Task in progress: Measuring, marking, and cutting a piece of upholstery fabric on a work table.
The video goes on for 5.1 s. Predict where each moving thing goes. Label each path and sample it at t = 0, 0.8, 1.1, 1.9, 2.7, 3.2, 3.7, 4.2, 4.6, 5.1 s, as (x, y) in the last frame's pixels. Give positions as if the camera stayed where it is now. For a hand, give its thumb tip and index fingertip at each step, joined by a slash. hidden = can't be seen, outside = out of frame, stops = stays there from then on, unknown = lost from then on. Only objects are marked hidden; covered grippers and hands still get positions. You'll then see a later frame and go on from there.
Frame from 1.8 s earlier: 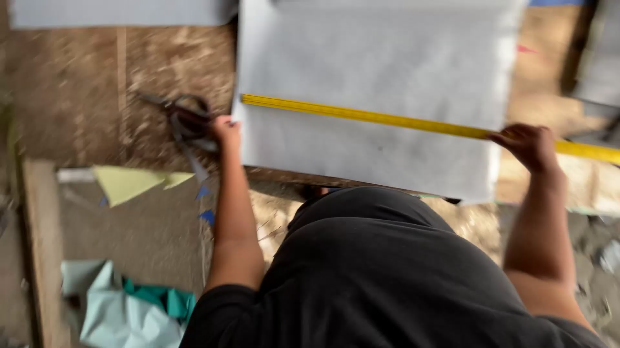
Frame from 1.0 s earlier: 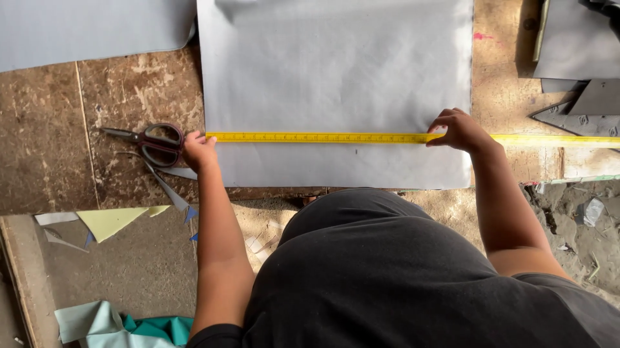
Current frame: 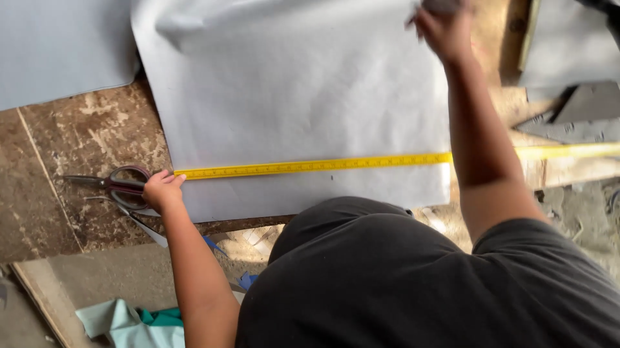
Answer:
long yellow ruler: (397, 160) (395, 157) (391, 176) (351, 93) (374, 87) (371, 117) (395, 235) (388, 235) (386, 238) (385, 241)
dark pen: hidden (445, 156) (440, 200) (426, 103) (424, 66) (404, 132) (400, 287) (391, 291) (390, 298) (409, 283)
left hand: (184, 178)/(166, 172) (181, 180)/(164, 174) (179, 176)/(164, 169) (153, 113)/(142, 102) (145, 116)/(134, 96) (314, 206)/(318, 189) (362, 167)/(369, 149) (388, 171)/(393, 132) (389, 175)/(392, 132) (388, 176)/(391, 133)

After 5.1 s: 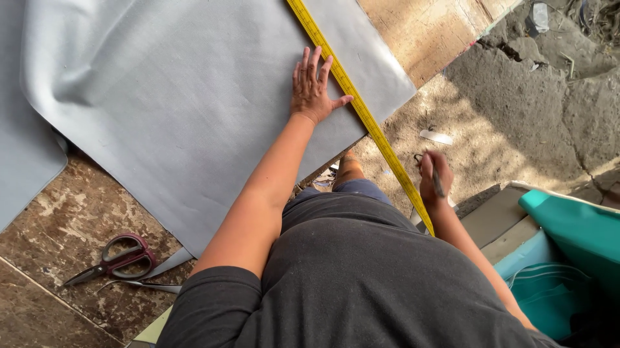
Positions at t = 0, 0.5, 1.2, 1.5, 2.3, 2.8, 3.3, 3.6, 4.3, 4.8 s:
long yellow ruler: (389, 157) (381, 148) (380, 141) (376, 134) (376, 133) (376, 128) (387, 147) (354, 153) outside (268, 275)
dark pen: (436, 180) (363, 39) (362, 15) outside outside (320, 2) (426, 160) (393, 177) (256, 209) (237, 198)
left hand: (354, 97)/(330, 56) (351, 102)/(321, 57) (352, 100)/(323, 59) (352, 99)/(325, 58) (349, 95)/(325, 51) (349, 93)/(323, 49) (352, 101)/(324, 60) (317, 129)/(281, 109) outside (250, 259)/(263, 260)
right hand: (422, 157)/(421, 159) (347, 43)/(345, 44) (344, 19)/(342, 20) outside outside outside/(304, 2) (409, 148)/(405, 150) (376, 171)/(377, 166) (253, 219)/(239, 210) (240, 202)/(231, 210)

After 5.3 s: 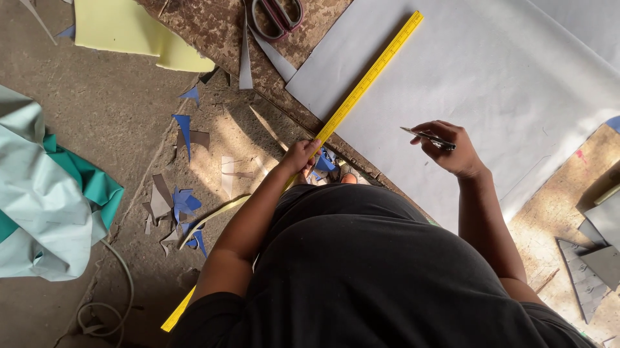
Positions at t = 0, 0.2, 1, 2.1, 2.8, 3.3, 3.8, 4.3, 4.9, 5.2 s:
long yellow ruler: (300, 164) (304, 160) (301, 160) (305, 153) (473, 42) (428, 140) (469, 170) (475, 166) (468, 153) (475, 158)
dark pen: (429, 138) (431, 140) (407, 77) (483, 23) (535, 149) (517, 204) (544, 232) (528, 220) (513, 137) (391, 43)
left hand: (320, 139)/(319, 153) (325, 134)/(324, 149) (325, 133)/(322, 151) (322, 132)/(324, 145) outside (403, 99)/(402, 100) (401, 83)/(397, 76) (379, 73)/(350, 37) (383, 77)/(353, 39) (380, 80)/(356, 41)
right hand: (423, 142)/(411, 134) (425, 144)/(412, 134) (398, 81)/(391, 76) (475, 11)/(471, 11) (496, 137)/(541, 124) (485, 209)/(501, 190) (518, 227)/(523, 222) (510, 213)/(528, 204) (508, 136)/(513, 128) (384, 45)/(382, 34)

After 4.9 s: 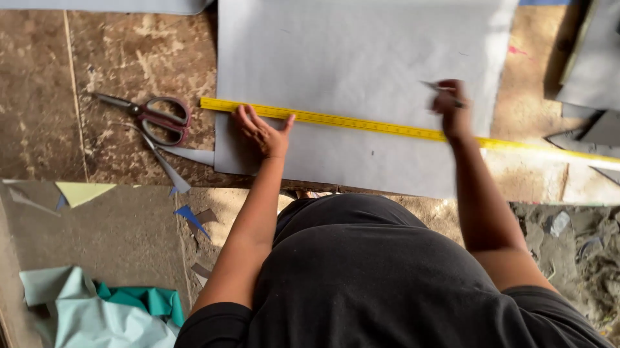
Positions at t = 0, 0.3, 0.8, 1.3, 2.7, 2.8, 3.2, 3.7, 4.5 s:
long yellow ruler: (412, 131) (416, 131) (417, 136) (423, 126) (431, 34) (423, 40) (410, 70) (474, 158) (601, 203)
dark pen: (444, 93) (274, 96) (475, 148) (504, 146) (376, 37) (445, 49) (487, 74) (492, 183) (524, 126)
scissors with maroon handles: (150, 115) (150, 115) (150, 115) (150, 115) (150, 115) (150, 115) (150, 115) (146, 124) (404, 164)
left hand: (296, 114)/(247, 104) (294, 119)/(248, 108) (294, 120)/(251, 110) (289, 96)/(247, 81) (283, 49)/(241, 32) (282, 49)/(240, 33) (255, 65)/(225, 48) (180, 112)/(147, 117) (399, 187)/(379, 160)
right hand: (438, 95)/(439, 84) (269, 102)/(262, 94) (460, 144)/(455, 136) (486, 149)/(498, 137) (364, 36)/(362, 37) (432, 47)/(427, 48) (466, 96)/(477, 72) (468, 171)/(486, 176) (482, 182)/(493, 161)

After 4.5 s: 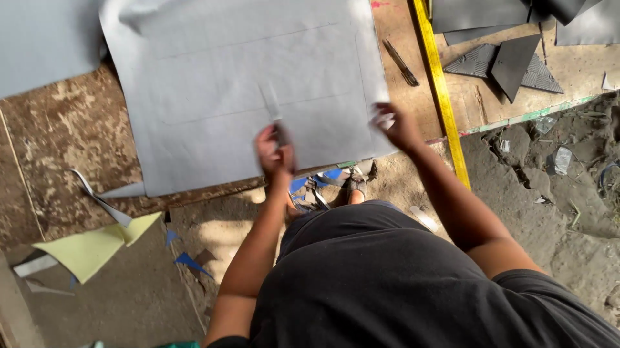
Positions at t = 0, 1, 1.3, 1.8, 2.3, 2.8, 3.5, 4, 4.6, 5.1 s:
scissors with maroon handles: (277, 121) (394, 186) (385, 178) (386, 175) (387, 172) (388, 158) (381, 130) (379, 104) (384, 89) (418, 77)
large light grey fabric sheet: (247, 77) (247, 77) (248, 77) (252, 84) (258, 93) (260, 92) (256, 93) (256, 89) (263, 76) (277, 87)
left hand: (287, 145)/(267, 129) (372, 153)/(371, 153) (372, 155)/(372, 155) (374, 167)/(374, 166) (376, 179)/(374, 180) (374, 188)/(373, 189) (368, 184)/(367, 181) (363, 185)/(364, 182) (352, 155)/(353, 152) (367, 179)/(360, 181)
right hand: (383, 121)/(382, 98) (384, 187)/(381, 187) (374, 174)/(375, 176) (374, 166)/(377, 172) (374, 159)/(378, 165) (376, 147)/(380, 156) (362, 117)/(369, 130) (362, 90)/(370, 103) (371, 74)/(377, 93) (403, 77)/(411, 88)

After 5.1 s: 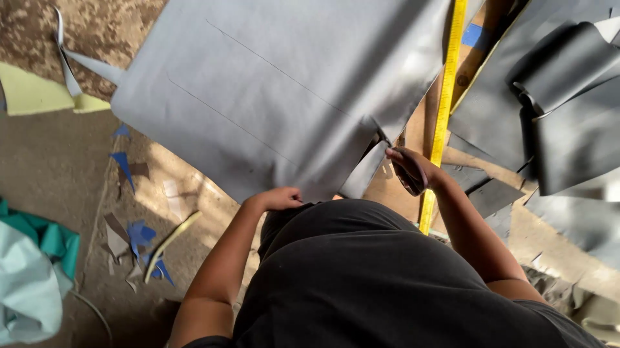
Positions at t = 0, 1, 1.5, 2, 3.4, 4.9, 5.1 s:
scissors with maroon handles: (397, 158) (409, 157) (392, 147) (361, 135) (271, 90) (188, 33) (287, 66)
large light grey fabric sheet: (291, 77) (281, 95) (293, 91) (293, 82) (278, 40) (294, 25) (294, 25)
rectangular grey fabric piece: hidden hidden hidden hidden (184, 147) (118, 128) (107, 123)
left hand: (304, 207)/(300, 204) (370, 156)/(370, 157) (372, 163)/(369, 164) (348, 179)/(344, 179) (229, 247)/(225, 259) (165, 248)/(161, 253) (176, 178)/(162, 175)
right hand: (387, 148)/(389, 161) (400, 162)/(402, 165) (379, 154)/(384, 152) (348, 144)/(357, 141) (254, 98)/(270, 96) (166, 32)/(191, 36) (271, 64)/(284, 68)

